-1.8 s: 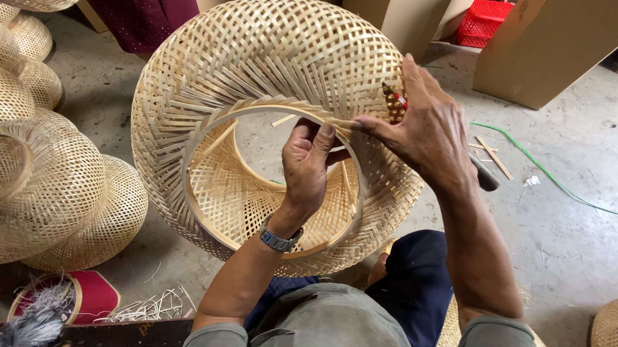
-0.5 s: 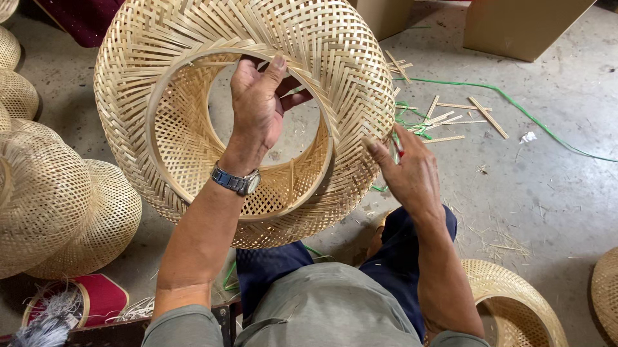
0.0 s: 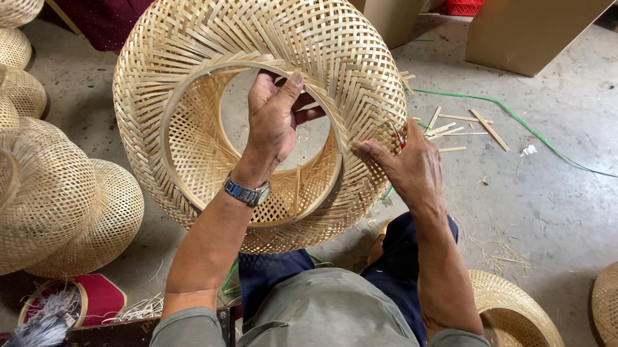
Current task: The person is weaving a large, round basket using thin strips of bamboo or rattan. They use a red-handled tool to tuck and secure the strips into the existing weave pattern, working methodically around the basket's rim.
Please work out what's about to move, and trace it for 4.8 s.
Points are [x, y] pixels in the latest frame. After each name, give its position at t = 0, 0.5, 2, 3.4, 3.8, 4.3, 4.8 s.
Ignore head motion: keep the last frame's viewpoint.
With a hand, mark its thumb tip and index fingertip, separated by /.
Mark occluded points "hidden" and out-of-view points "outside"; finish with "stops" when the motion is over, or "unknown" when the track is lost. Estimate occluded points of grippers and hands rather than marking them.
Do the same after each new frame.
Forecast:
large round woven bamboo basket: [260, 116] [241, 111] [287, 120] [249, 106] [256, 113] [263, 117] [267, 122]
knife with red-wrapped handle: [403, 143] [404, 155] [434, 166] [400, 159] [407, 174] [425, 118] [425, 108]
left hand: [295, 73]/[300, 69] [309, 100]/[309, 102] [273, 82]/[282, 84] [302, 100]/[315, 106] [271, 99]/[275, 97] [304, 99]/[305, 94] [320, 113]/[319, 116]
right hand: [361, 144]/[390, 128] [363, 158]/[411, 122] [394, 161]/[429, 135] [359, 154]/[403, 129] [367, 169]/[413, 143] [372, 118]/[438, 73] [365, 120]/[407, 74]

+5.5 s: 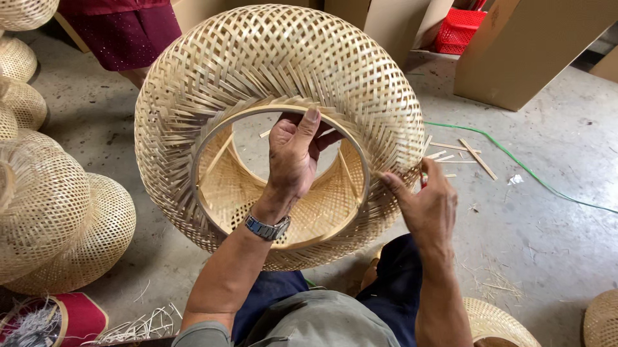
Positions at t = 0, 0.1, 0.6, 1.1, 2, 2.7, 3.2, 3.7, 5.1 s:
large round woven bamboo basket: [279, 137] [280, 137] [294, 144] [271, 133] [293, 147] [269, 140] [266, 143] [269, 144] [283, 121]
knife with red-wrapped handle: [424, 183] [421, 188] [431, 208] [401, 229] [440, 203] [417, 200] [416, 150] [420, 157] [412, 219]
left hand: [311, 112]/[326, 116] [312, 115]/[330, 121] [289, 133]/[306, 146] [319, 113]/[335, 116] [324, 127]/[336, 138] [327, 125]/[335, 123] [323, 127]/[340, 120] [326, 130]/[342, 130] [321, 115]/[329, 113]
right hand: [382, 178]/[414, 165] [383, 180]/[419, 164] [394, 196]/[424, 180] [370, 215]/[397, 200] [407, 192]/[436, 162] [383, 198]/[385, 167] [359, 188]/[340, 146] [368, 190]/[357, 149] [381, 215]/[410, 172]

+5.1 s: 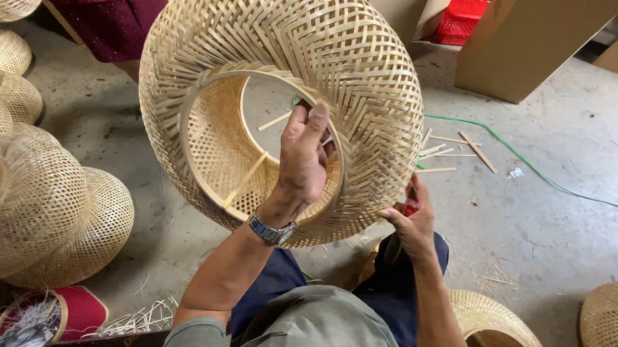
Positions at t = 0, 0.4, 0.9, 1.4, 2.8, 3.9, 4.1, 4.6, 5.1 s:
large round woven bamboo basket: [281, 111] [262, 111] [259, 113] [290, 121] [280, 116] [275, 117] [276, 116] [284, 125] [296, 130]
knife with red-wrapped handle: [408, 212] [382, 222] [427, 203] [438, 192] [409, 215] [403, 212] [375, 211] [378, 205] [390, 205]
left hand: [320, 105]/[327, 103] [321, 122]/[315, 118] [326, 134]/[320, 135] [302, 169]/[324, 165] [338, 114]/[326, 106] [327, 121]/[314, 108] [329, 123]/[316, 105] [334, 127]/[339, 126] [363, 124]/[373, 131]
right hand: [378, 208]/[407, 165] [351, 215]/[387, 175] [408, 188]/[424, 162] [396, 191]/[432, 136] [377, 211]/[399, 156] [375, 207]/[391, 149] [342, 208]/[386, 145] [347, 205]/[404, 147] [362, 197]/[414, 156]

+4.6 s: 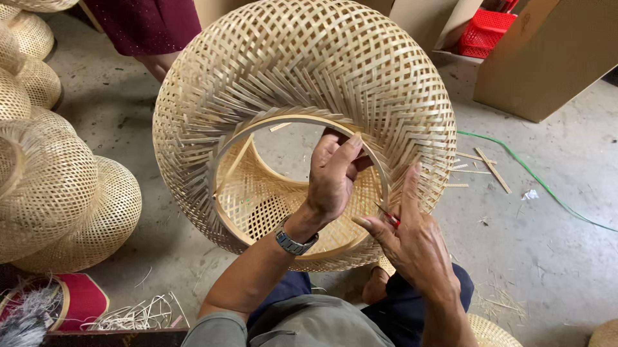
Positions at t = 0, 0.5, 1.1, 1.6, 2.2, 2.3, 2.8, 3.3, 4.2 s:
large round woven bamboo basket: [303, 135] [313, 140] [330, 137] [331, 136] [413, 135] [431, 137] [353, 146] [310, 148] [267, 164]
knife with red-wrapped handle: [394, 222] [405, 222] [429, 265] [412, 290] [384, 282] [385, 285] [441, 240] [417, 220] [388, 251]
left hand: [354, 140]/[360, 139] [383, 139]/[392, 145] [404, 100]/[408, 107] [403, 97]/[406, 106] [394, 88]/[405, 93] [388, 92]/[402, 97] [191, 157]/[247, 138] [180, 182]/[204, 164] [159, 213]/[184, 187]
right hand: [363, 219]/[424, 164] [377, 212]/[432, 172] [435, 228]/[424, 207] [420, 260]/[403, 250] [396, 244]/[369, 241] [408, 238]/[380, 232] [470, 208]/[443, 199] [409, 207]/[414, 183] [367, 259]/[401, 208]

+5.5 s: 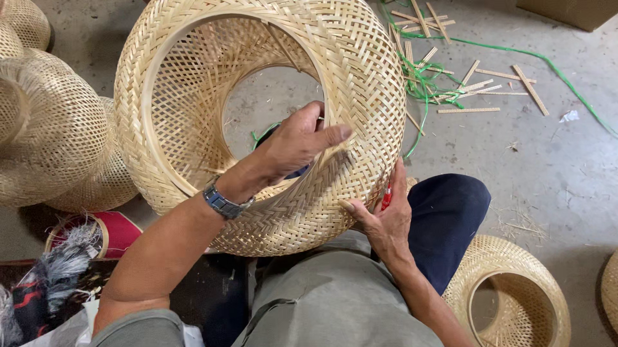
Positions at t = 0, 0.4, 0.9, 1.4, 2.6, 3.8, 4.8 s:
large round woven bamboo basket: [260, 116] [241, 106] [223, 96] [214, 96] [209, 95] [210, 96] [214, 98]
knife with red-wrapped handle: [386, 200] [392, 169] [373, 164] [375, 169] [380, 166] [378, 167] [373, 168]
left hand: [344, 128]/[343, 122] [323, 117]/[317, 86] [317, 128]/[313, 107] [320, 141]/[314, 125] [322, 142]/[313, 120] [322, 141]/[316, 122] [324, 134]/[318, 115]
right hand: [344, 202]/[397, 158] [387, 167]/[405, 132] [371, 165]/[369, 152] [356, 166]/[363, 164] [359, 157]/[362, 149] [351, 158]/[362, 161] [348, 155]/[359, 157]

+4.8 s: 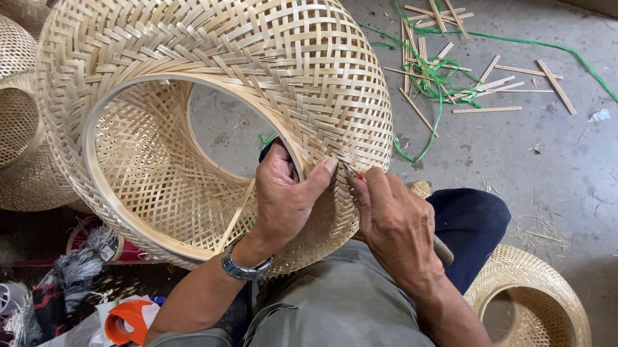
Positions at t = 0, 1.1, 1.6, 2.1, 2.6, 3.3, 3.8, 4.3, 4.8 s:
large round woven bamboo basket: [214, 125] [227, 128] [222, 129] [221, 128] [218, 131] [219, 130] [221, 129] [221, 124] [215, 120]
knife with red-wrapped handle: [381, 196] [399, 204] [390, 202] [392, 199] [377, 203] [376, 194] [369, 209] [363, 201] [390, 190]
left hand: [329, 161]/[323, 140] [329, 163]/[323, 138] [330, 162]/[324, 139] [329, 163]/[325, 138] [329, 165]/[320, 139] [333, 174]/[319, 147] [335, 174]/[321, 149] [336, 170]/[327, 145] [322, 164]/[322, 151]
right hand: [355, 182]/[366, 183] [366, 190]/[376, 191] [359, 187]/[373, 190] [367, 192]/[380, 171] [344, 191]/[352, 168] [351, 190]/[351, 170] [366, 195]/[356, 171] [348, 205]/[357, 170] [382, 194]/[385, 162]

